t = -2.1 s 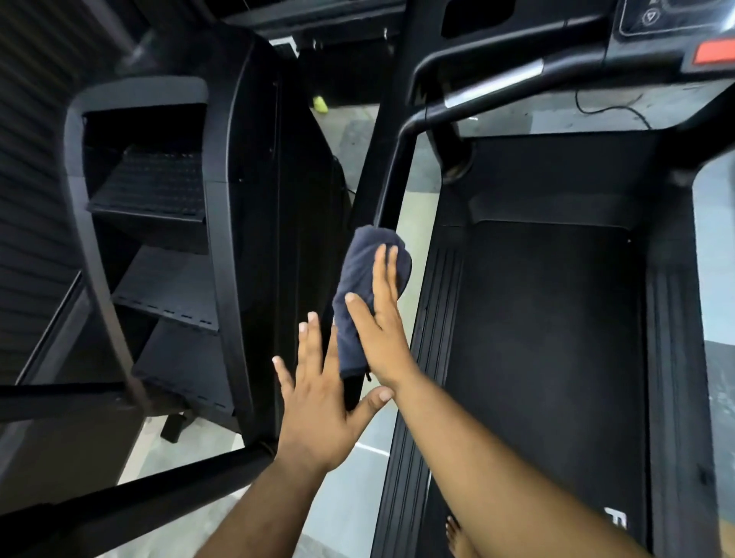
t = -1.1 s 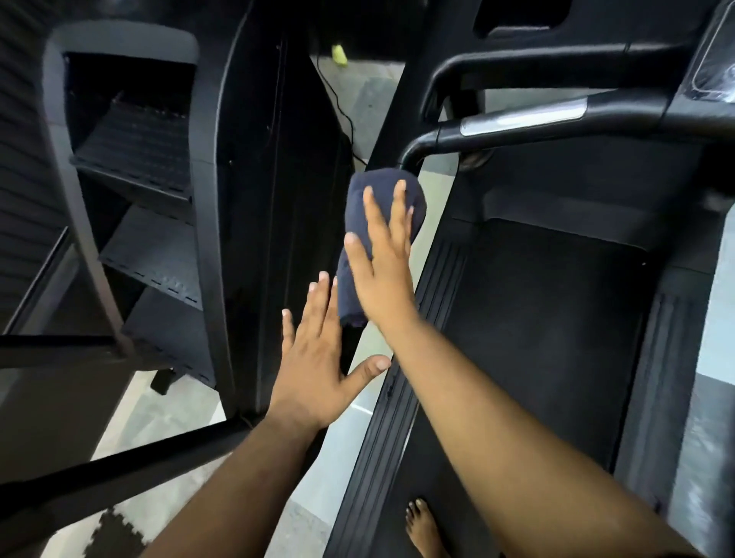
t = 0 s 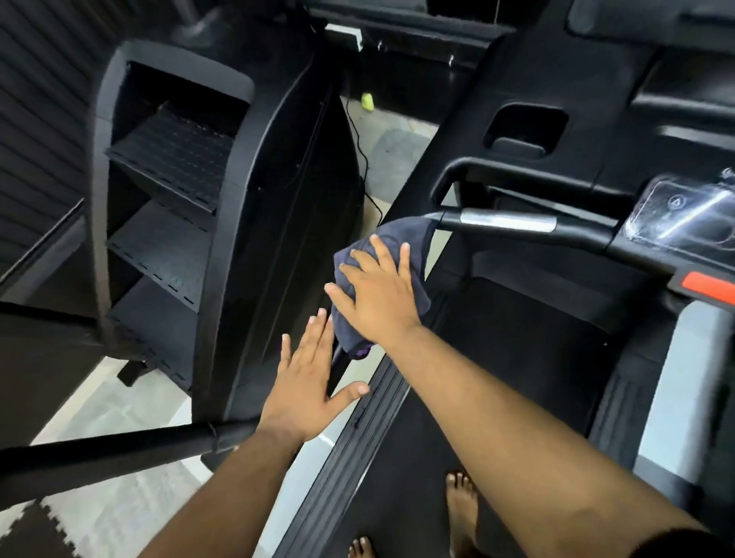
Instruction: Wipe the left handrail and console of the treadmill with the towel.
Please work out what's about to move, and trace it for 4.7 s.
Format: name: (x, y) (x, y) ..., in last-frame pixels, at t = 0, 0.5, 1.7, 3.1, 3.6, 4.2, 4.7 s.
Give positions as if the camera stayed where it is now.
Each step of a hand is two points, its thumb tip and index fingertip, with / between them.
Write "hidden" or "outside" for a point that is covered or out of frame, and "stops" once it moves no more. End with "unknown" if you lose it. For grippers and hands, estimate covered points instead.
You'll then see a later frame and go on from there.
navy and purple towel: (379, 280) (377, 277) (482, 193) (498, 218) (495, 216) (520, 224) (547, 222)
left hand: (367, 379)/(331, 315) (364, 380)/(328, 316) (431, 225)/(428, 188) (437, 256)/(420, 183) (435, 256)/(424, 188) (434, 257)/(421, 190) (450, 246)/(423, 188)
right hand: (332, 286)/(347, 274) (346, 276)/(356, 267) (463, 178)/(482, 133) (458, 245)/(470, 201) (460, 236)/(471, 203) (476, 252)/(499, 206) (514, 263)/(509, 211)

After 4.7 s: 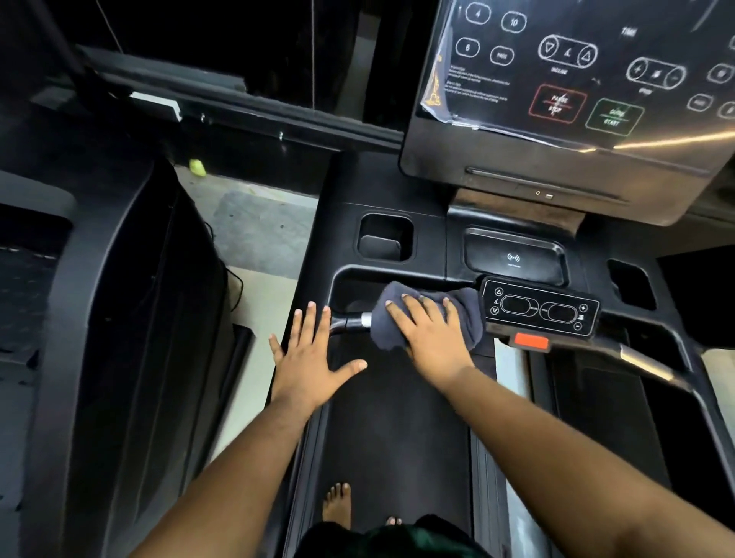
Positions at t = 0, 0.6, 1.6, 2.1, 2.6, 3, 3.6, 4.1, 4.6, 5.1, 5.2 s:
navy and purple towel: (425, 316) (471, 372) (667, 405) (641, 368) (639, 361) (642, 370) (647, 376) (649, 371) (711, 405) (711, 408) (706, 394)
left hand: (362, 357)/(323, 305) (465, 362)/(467, 362) (641, 348)/(634, 349) (619, 323)/(609, 302) (595, 363)/(616, 297) (594, 354)/(610, 300) (596, 355)/(613, 301) (608, 357)/(616, 302) (641, 393)/(656, 344) (645, 396)/(656, 345) (650, 397)/(657, 343)
right hand: (410, 352)/(395, 311) (489, 426)/(466, 362) (664, 366)/(668, 359) (601, 353)/(608, 324) (598, 360)/(605, 333) (606, 359)/(613, 342) (605, 367)/(617, 343) (620, 378)/(629, 335) (682, 415)/(704, 374) (698, 393)/(719, 374) (690, 373)/(713, 356)

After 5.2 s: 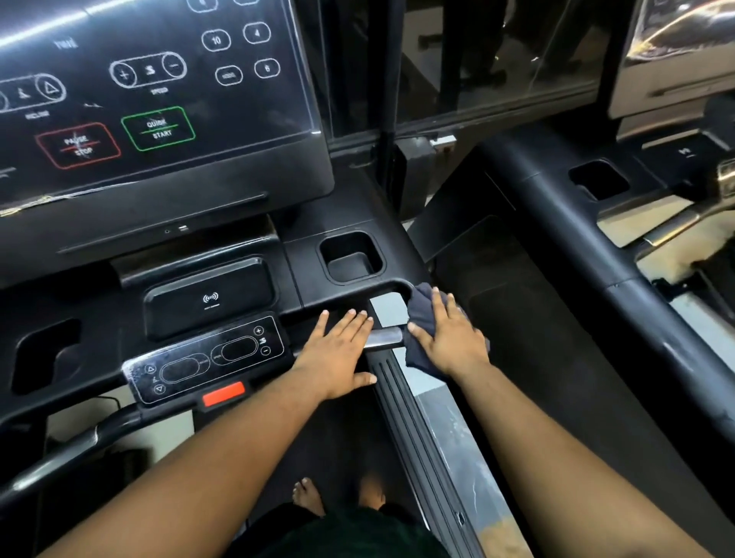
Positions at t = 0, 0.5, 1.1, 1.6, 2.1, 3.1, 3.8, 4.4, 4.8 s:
navy and purple towel: (439, 333) (414, 296) (381, 267) (365, 238) (360, 237) (374, 284) (380, 243) (372, 253) (352, 237)
left hand: (377, 374)/(369, 312) (371, 330)/(336, 282) (367, 314)/(316, 276) (367, 311)/(313, 273) (369, 312)/(311, 270) (371, 314)/(294, 270) (372, 312)/(306, 271) (373, 315)/(312, 276) (371, 313)/(306, 274)
right hand: (412, 323)/(437, 289) (410, 286)/(426, 258) (373, 295)/(354, 261) (317, 245)/(327, 217) (329, 242)/(328, 218) (358, 306)/(337, 280) (368, 250)/(372, 225) (353, 266)/(351, 244) (327, 259)/(329, 220)

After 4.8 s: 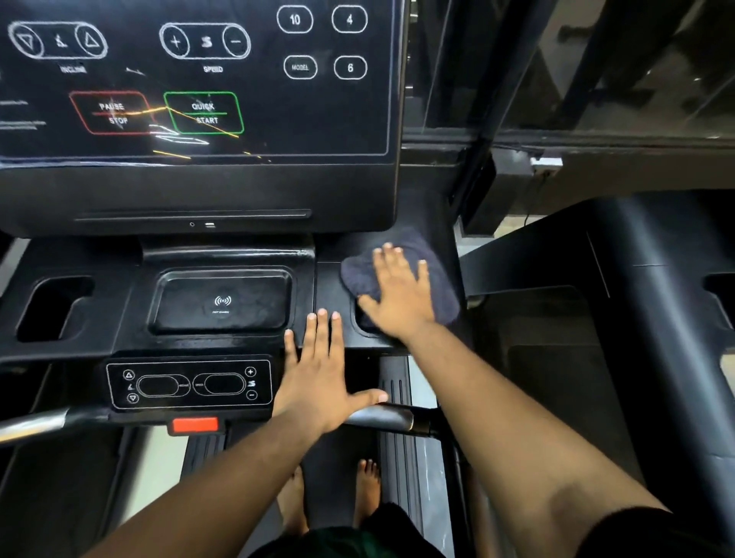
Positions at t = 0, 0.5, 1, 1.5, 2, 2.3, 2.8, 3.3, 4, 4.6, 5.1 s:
navy and purple towel: (401, 278) (379, 298) (382, 319) (409, 322) (409, 343) (405, 390) outside outside outside (485, 538) (478, 530)
left hand: (387, 390)/(332, 313) (391, 391)/(323, 311) (390, 392)/(320, 310) (388, 390)/(333, 314) (391, 390)/(338, 312) (398, 419)/(381, 345) (331, 517)/(341, 494) outside/(394, 554) outside (381, 470)/(423, 445) (355, 462)/(408, 432)
right hand: (363, 296)/(381, 250) (363, 323)/(341, 295) (373, 349)/(344, 334) (392, 345)/(409, 310) (401, 345)/(402, 334) (398, 359)/(407, 355) (394, 542)/(431, 544) outside outside outside/(452, 504) outside/(439, 510)

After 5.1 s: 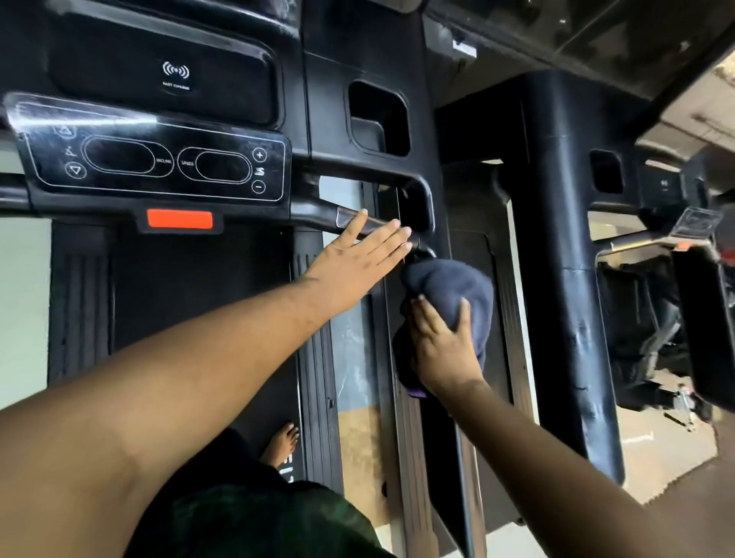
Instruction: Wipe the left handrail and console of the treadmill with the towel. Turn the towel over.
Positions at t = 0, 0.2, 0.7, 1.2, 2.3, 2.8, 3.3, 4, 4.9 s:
navy and purple towel: (443, 320) (430, 311) (442, 296) (437, 321) (453, 434) (467, 474) (460, 548) outside outside
left hand: (359, 266)/(407, 240) (363, 266)/(411, 236) (381, 263)/(424, 231) (376, 262)/(419, 234) (394, 370)/(439, 337) (406, 422)/(464, 399) (440, 530)/(456, 472) outside outside
right hand: (412, 352)/(409, 314) (421, 319)/(426, 268) (419, 308)/(421, 263) (407, 365)/(404, 330) (431, 440)/(434, 388) (445, 461)/(464, 419) (450, 529)/(478, 491) outside outside

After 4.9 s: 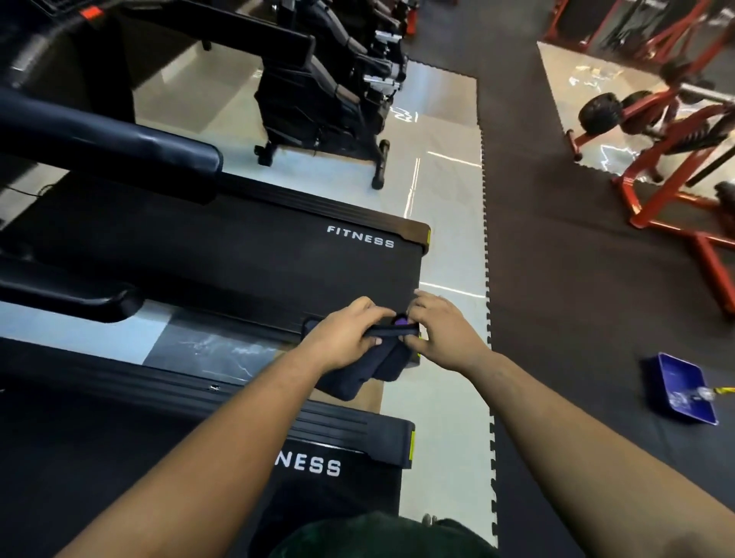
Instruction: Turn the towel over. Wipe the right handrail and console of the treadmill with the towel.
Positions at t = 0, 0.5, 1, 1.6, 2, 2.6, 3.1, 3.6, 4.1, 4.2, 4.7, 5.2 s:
navy and purple towel: (365, 354) (431, 390) (493, 385) (450, 325) (462, 294) (442, 280) (380, 271) (355, 301) (296, 273) (276, 261) (223, 257) (126, 249)
left hand: (378, 340)/(393, 314) (417, 374)/(421, 366) (456, 361)/(437, 376) (458, 316)/(453, 307) (447, 281)/(441, 265) (409, 271)/(409, 267) (379, 272)/(367, 267) (344, 298)/(322, 316) (281, 279)/(269, 286) (266, 264)/(251, 277) (207, 244)/(200, 258) (122, 253)/(117, 265)
right hand: (404, 339)/(412, 333) (451, 379)/(459, 374) (514, 347)/(531, 347) (454, 306)/(453, 314) (451, 266)/(443, 244) (432, 253)/(434, 240) (379, 214)/(356, 217) (350, 278)/(346, 273) (289, 253)/(280, 245) (270, 240)/(265, 233) (210, 241)/(199, 224) (118, 238)/(102, 246)

